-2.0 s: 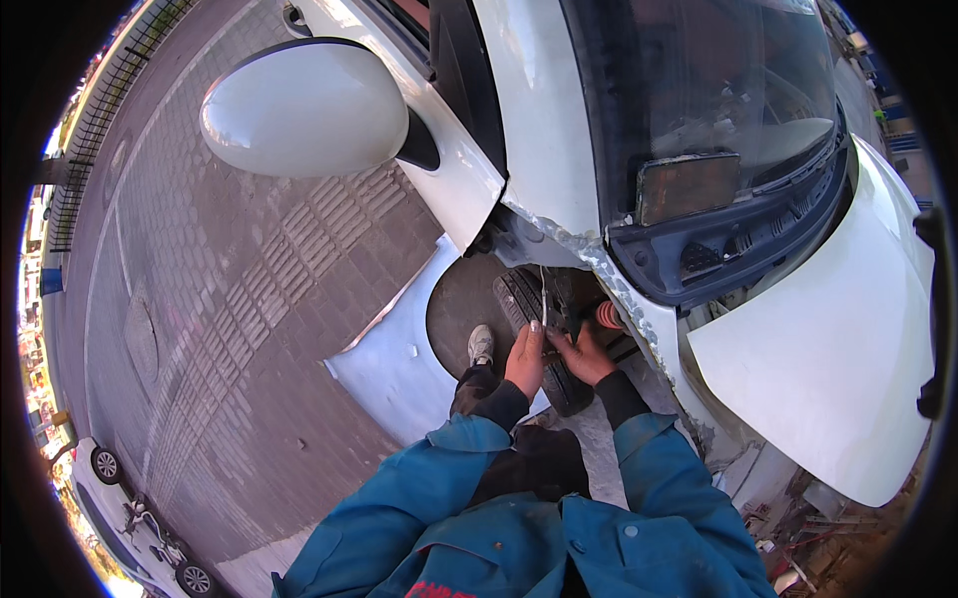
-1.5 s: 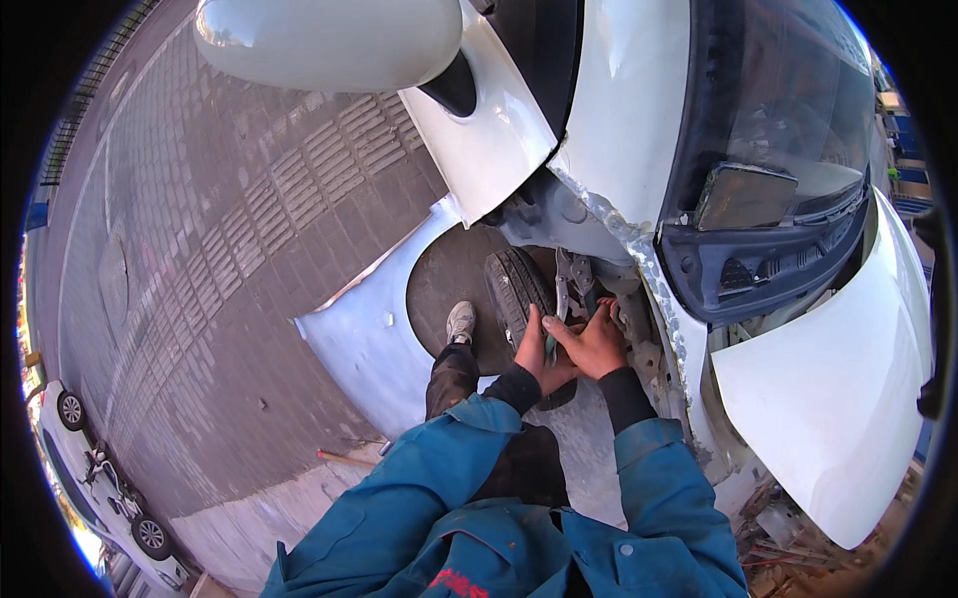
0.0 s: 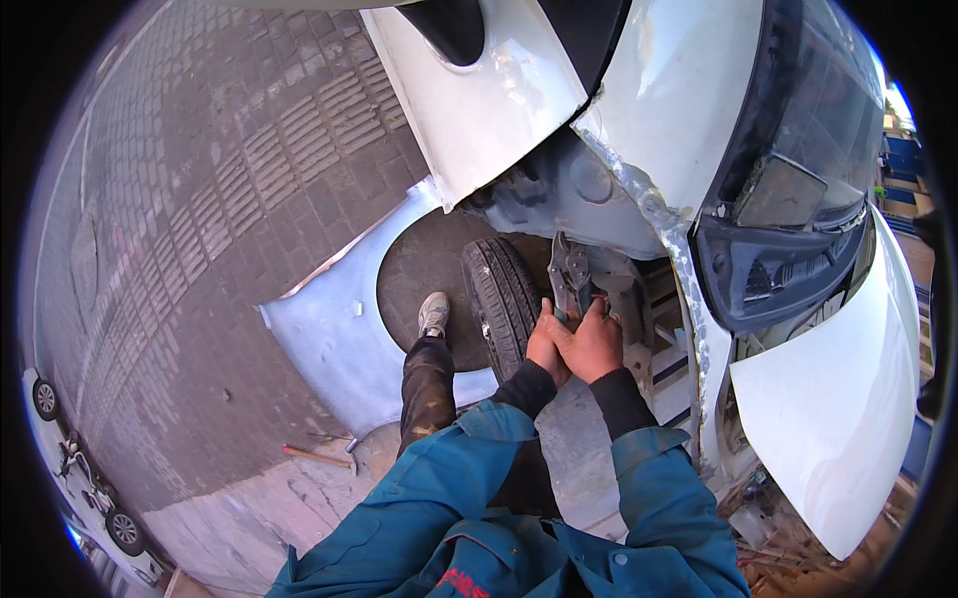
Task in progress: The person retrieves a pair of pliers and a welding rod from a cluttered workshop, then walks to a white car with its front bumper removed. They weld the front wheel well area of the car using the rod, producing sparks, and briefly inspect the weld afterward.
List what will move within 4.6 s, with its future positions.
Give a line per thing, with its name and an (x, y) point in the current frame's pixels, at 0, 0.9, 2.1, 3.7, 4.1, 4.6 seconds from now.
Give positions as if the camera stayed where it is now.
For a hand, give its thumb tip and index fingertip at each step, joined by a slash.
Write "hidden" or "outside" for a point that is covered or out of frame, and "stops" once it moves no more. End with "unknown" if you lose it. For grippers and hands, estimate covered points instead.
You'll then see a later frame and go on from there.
left hand: (539, 300)/(572, 312) (547, 301)/(591, 304) (593, 291)/(649, 256) (682, 521)/(700, 514) (752, 448)/(765, 433) (783, 381)/(803, 364)
right hand: (549, 321)/(595, 299) (550, 303)/(588, 291) (525, 439)/(531, 422) (498, 547)/(492, 545) (597, 548)/(593, 545) (677, 479)/(670, 480)

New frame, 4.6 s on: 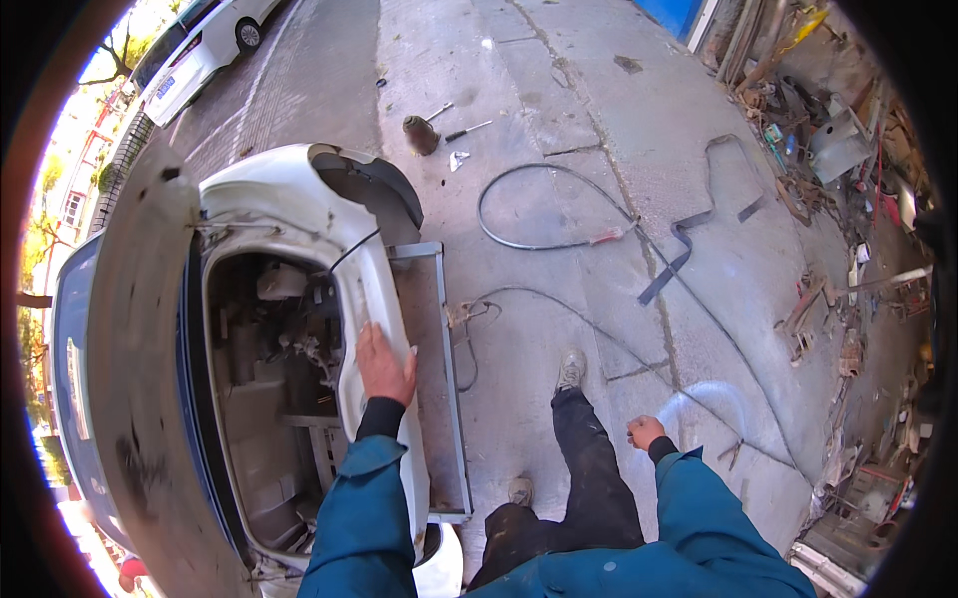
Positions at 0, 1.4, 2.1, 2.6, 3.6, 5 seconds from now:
welding torch with cable: (605, 236) (636, 269) (598, 473) outside outside (301, 574)
left hand: (411, 354)/(377, 326) (413, 373)/(372, 335) (526, 516)/(504, 492) outside outside outside
right hand: (628, 423)/(628, 429) (647, 270)/(648, 269) (882, 426)/(862, 433) outside outside (309, 574)/(320, 560)

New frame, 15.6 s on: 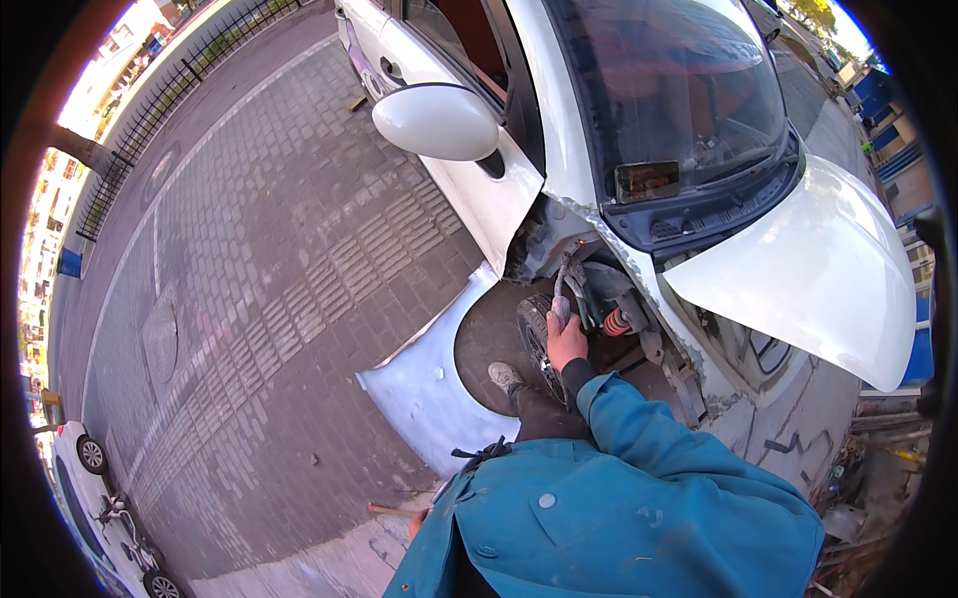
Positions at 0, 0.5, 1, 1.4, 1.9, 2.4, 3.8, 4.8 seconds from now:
welding torch with cable: (560, 305) (559, 303) (559, 301) (559, 301) (555, 310) (484, 366) (520, 346) (565, 324)
right hand: (548, 315)/(568, 317) (547, 312)/(567, 317) (547, 310)/(566, 316) (548, 310)/(567, 315) (543, 321)/(562, 321) (482, 385)/(497, 350) (592, 313)/(591, 318) (588, 315)/(586, 318)

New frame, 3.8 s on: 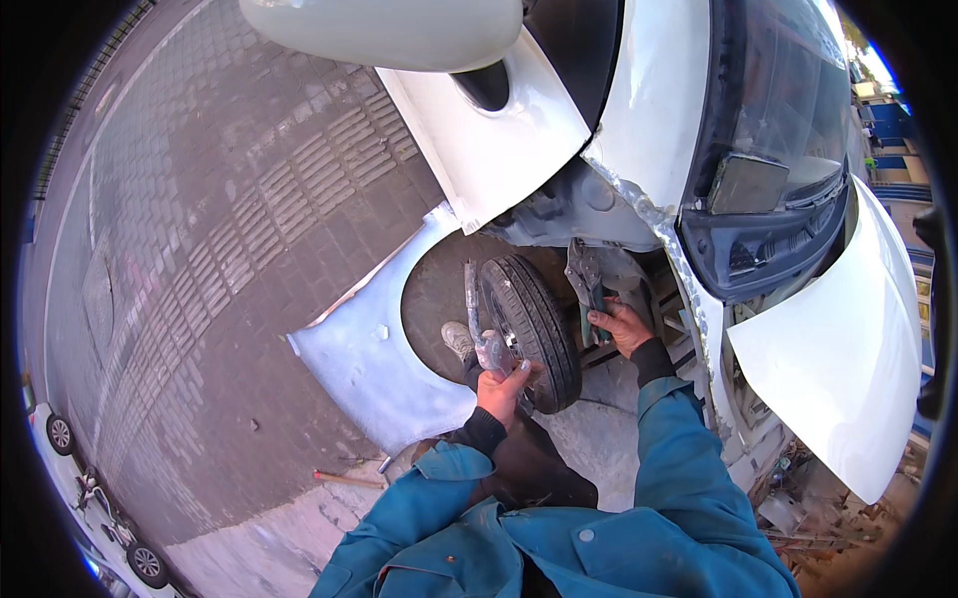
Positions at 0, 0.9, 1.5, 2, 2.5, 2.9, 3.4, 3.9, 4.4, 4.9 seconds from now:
green-handled locking pliers: (585, 289) (584, 283) (584, 282) (584, 283) (574, 293) (553, 280) (545, 275) (542, 276) (540, 276) (549, 272)
welding torch with cable: (489, 348) (551, 319) (555, 309) (555, 305) (528, 319) (486, 305) (474, 299) (488, 304) (490, 305) (461, 327)
left hand: (525, 366)/(532, 363) (581, 336)/(581, 324) (584, 318)/(586, 336) (578, 310)/(588, 329) (549, 331)/(556, 348) (509, 311)/(516, 325) (494, 305)/(502, 320) (507, 310)/(516, 316) (511, 311)/(520, 310) (482, 327)/(496, 334)
right hand: (591, 313)/(587, 316) (588, 319)/(581, 316) (591, 313)/(587, 329) (591, 311)/(591, 316) (593, 315)/(593, 331) (567, 304)/(565, 320) (547, 291)/(553, 297) (514, 307)/(563, 285) (518, 300)/(560, 291) (541, 302)/(577, 282)

